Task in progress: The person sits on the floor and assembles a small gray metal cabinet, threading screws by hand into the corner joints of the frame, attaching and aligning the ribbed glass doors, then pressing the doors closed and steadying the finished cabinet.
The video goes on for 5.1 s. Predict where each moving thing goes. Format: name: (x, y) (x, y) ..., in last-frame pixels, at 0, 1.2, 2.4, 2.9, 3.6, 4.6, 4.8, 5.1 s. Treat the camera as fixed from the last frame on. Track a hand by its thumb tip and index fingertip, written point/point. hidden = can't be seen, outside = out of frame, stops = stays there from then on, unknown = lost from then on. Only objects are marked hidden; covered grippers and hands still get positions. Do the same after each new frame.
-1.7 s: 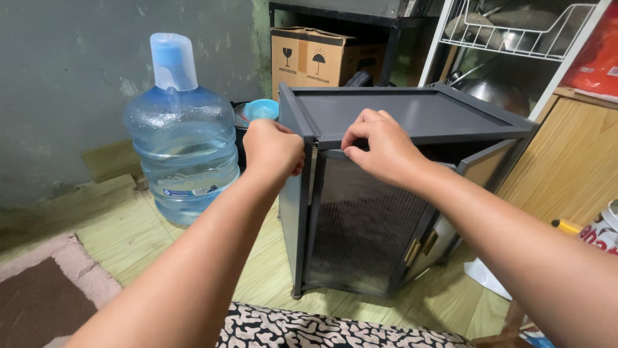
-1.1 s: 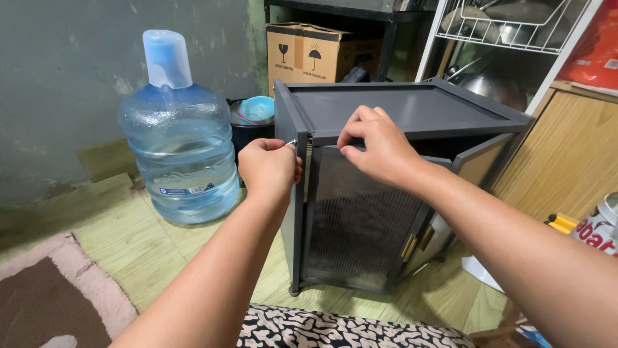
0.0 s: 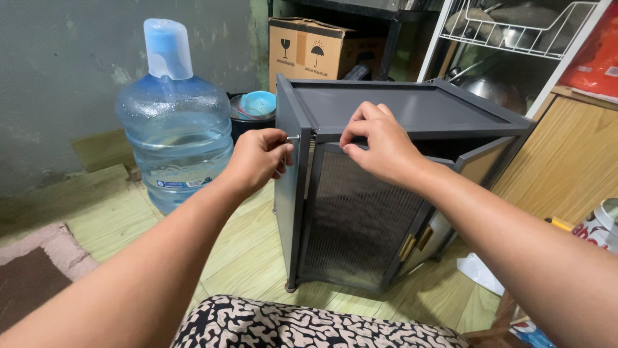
gray metal cabinet: (382, 178) (380, 177) (367, 168) (373, 167) (380, 171) stops
silver hex key: (289, 139) hidden hidden hidden (304, 146) (294, 140) stops
left hand: (291, 146)/(292, 151) (293, 143)/(284, 144) (287, 155)/(283, 149) (299, 130)/(288, 149) (302, 134)/(297, 146) (294, 147)/(292, 137) (293, 147)/(291, 140) (293, 148)/(291, 142)
right hand: (346, 149)/(348, 151) (290, 172)/(291, 160) (295, 164)/(294, 152) (289, 114)/(293, 116) (290, 123)/(290, 122) (337, 144)/(334, 127) stops

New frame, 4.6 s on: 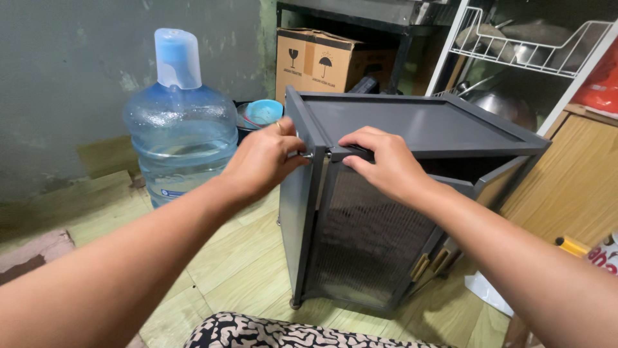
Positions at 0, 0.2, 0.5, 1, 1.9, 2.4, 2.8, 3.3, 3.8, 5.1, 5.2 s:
silver hex key: (303, 156) (305, 156) (307, 154) (297, 169) (301, 165) (306, 164) (304, 165) (306, 152) (302, 158) (299, 174) (300, 174)
left hand: (303, 162)/(301, 152) (302, 163)/(300, 155) (302, 163)/(300, 157) (308, 160)/(301, 165) (297, 166)/(301, 152) (302, 169)/(298, 165) (305, 178)/(295, 167) (309, 134)/(296, 150) (301, 139)/(298, 154) (307, 149)/(302, 172) (308, 151)/(302, 169)

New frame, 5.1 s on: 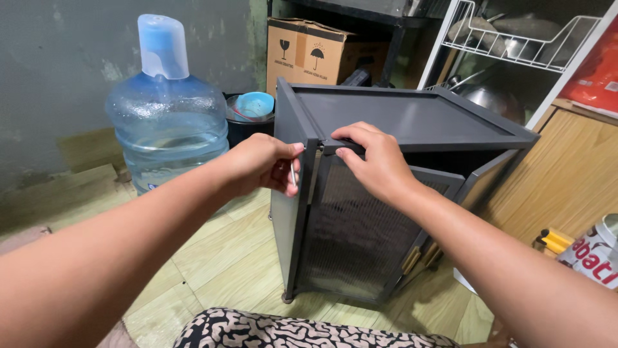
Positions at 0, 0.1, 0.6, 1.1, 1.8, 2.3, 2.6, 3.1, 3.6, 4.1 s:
silver hex key: (293, 169) (294, 170) (296, 171) (295, 162) (287, 146) (285, 140) (294, 149) (295, 150) (294, 152) (293, 176)
left hand: (301, 144)/(296, 168) (302, 146)/(295, 164) (302, 184)/(298, 153) (312, 166)/(289, 155) (293, 131)/(292, 150) (281, 135)/(282, 114) (292, 151)/(282, 107) (282, 155)/(275, 142) (291, 161)/(266, 158) (298, 165)/(288, 200)

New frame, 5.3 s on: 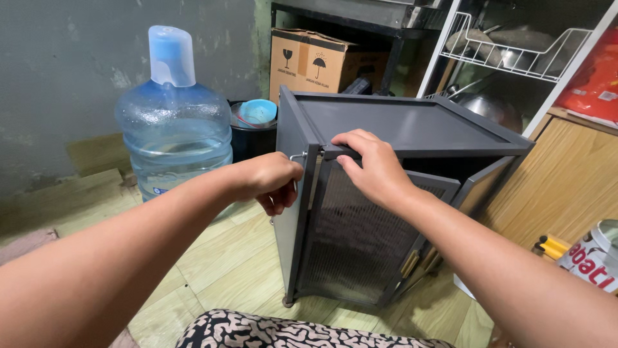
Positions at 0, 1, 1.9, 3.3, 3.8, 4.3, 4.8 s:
silver hex key: (293, 160) (294, 157) (294, 159) (295, 156) (279, 147) (263, 138) hidden
left hand: (298, 177)/(291, 198) (293, 171)/(285, 196) (303, 174)/(291, 188) (297, 144)/(294, 149) (312, 151)/(307, 140) (274, 152)/(283, 152) (315, 166)/(294, 158)
right hand: (340, 157)/(336, 143) (340, 159)/(336, 144) (342, 159)/(338, 145) (339, 159)/(336, 143) (338, 158)/(334, 142) (354, 167)/(350, 143) (416, 181)/(416, 171)

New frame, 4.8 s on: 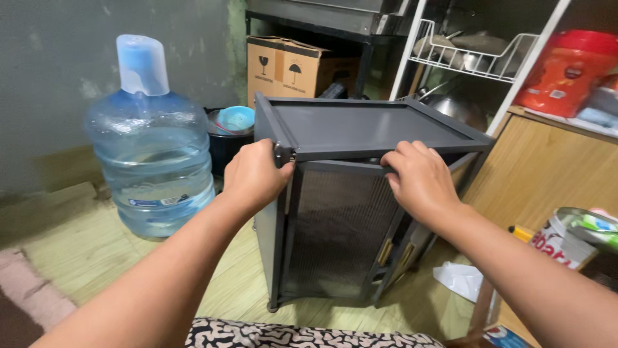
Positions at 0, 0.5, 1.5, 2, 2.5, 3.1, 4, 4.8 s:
gray metal cabinet: (357, 191) (356, 189) (331, 184) (336, 182) (342, 184) (343, 185) (352, 194) (359, 197)
silver hex key: hidden hidden hidden hidden (186, 112) (197, 127) (218, 153) (227, 160)
ribbed glass door with gold handle: (338, 234) (334, 227) (286, 210) (286, 210) (286, 210) (286, 210) (286, 210) (307, 243)
ribbed glass door with gold handle: (420, 237) (420, 237) (382, 235) (379, 227) (378, 220) (430, 263) stops
left hand: (292, 166)/(272, 159) (287, 161)/(269, 162) (216, 141)/(206, 140) (215, 144)/(207, 141) (194, 120)/(202, 128) (212, 131)/(209, 136) (223, 155)/(232, 173) (254, 158)/(234, 172)
right hand: (389, 176)/(388, 167) (380, 165)/(386, 161) (377, 185)/(377, 177) (366, 169)/(367, 165) (362, 160)/(368, 159) (318, 161)/(318, 143) (353, 171)/(364, 161) (378, 162)/(370, 173)

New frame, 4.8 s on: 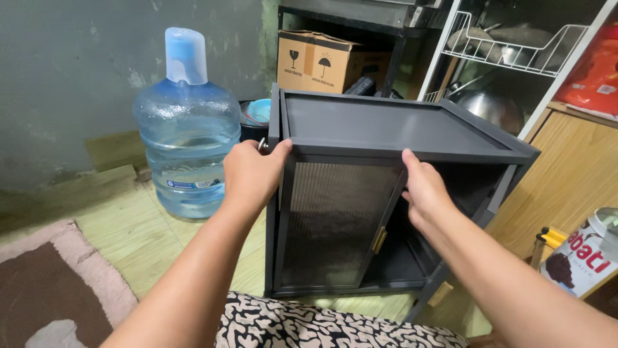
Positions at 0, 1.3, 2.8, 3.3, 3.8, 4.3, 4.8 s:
silver hex key: (262, 144) (268, 143) (247, 140) (250, 137) (253, 135) (256, 128) (255, 124)
ribbed glass door with gold handle: (334, 227) (343, 234) (346, 240) (346, 240) (344, 242) (346, 238) (346, 234)
left hand: (287, 143)/(267, 156) (290, 138)/(280, 155) (250, 131)/(253, 135) (252, 126)/(258, 131) (255, 125)/(260, 129) (259, 138)/(263, 134) (263, 141)/(259, 139)
right hand: (407, 152)/(398, 163) (357, 142)/(337, 162) (359, 134)/(347, 147) (318, 149)/(320, 141) (317, 161)/(316, 146) stops

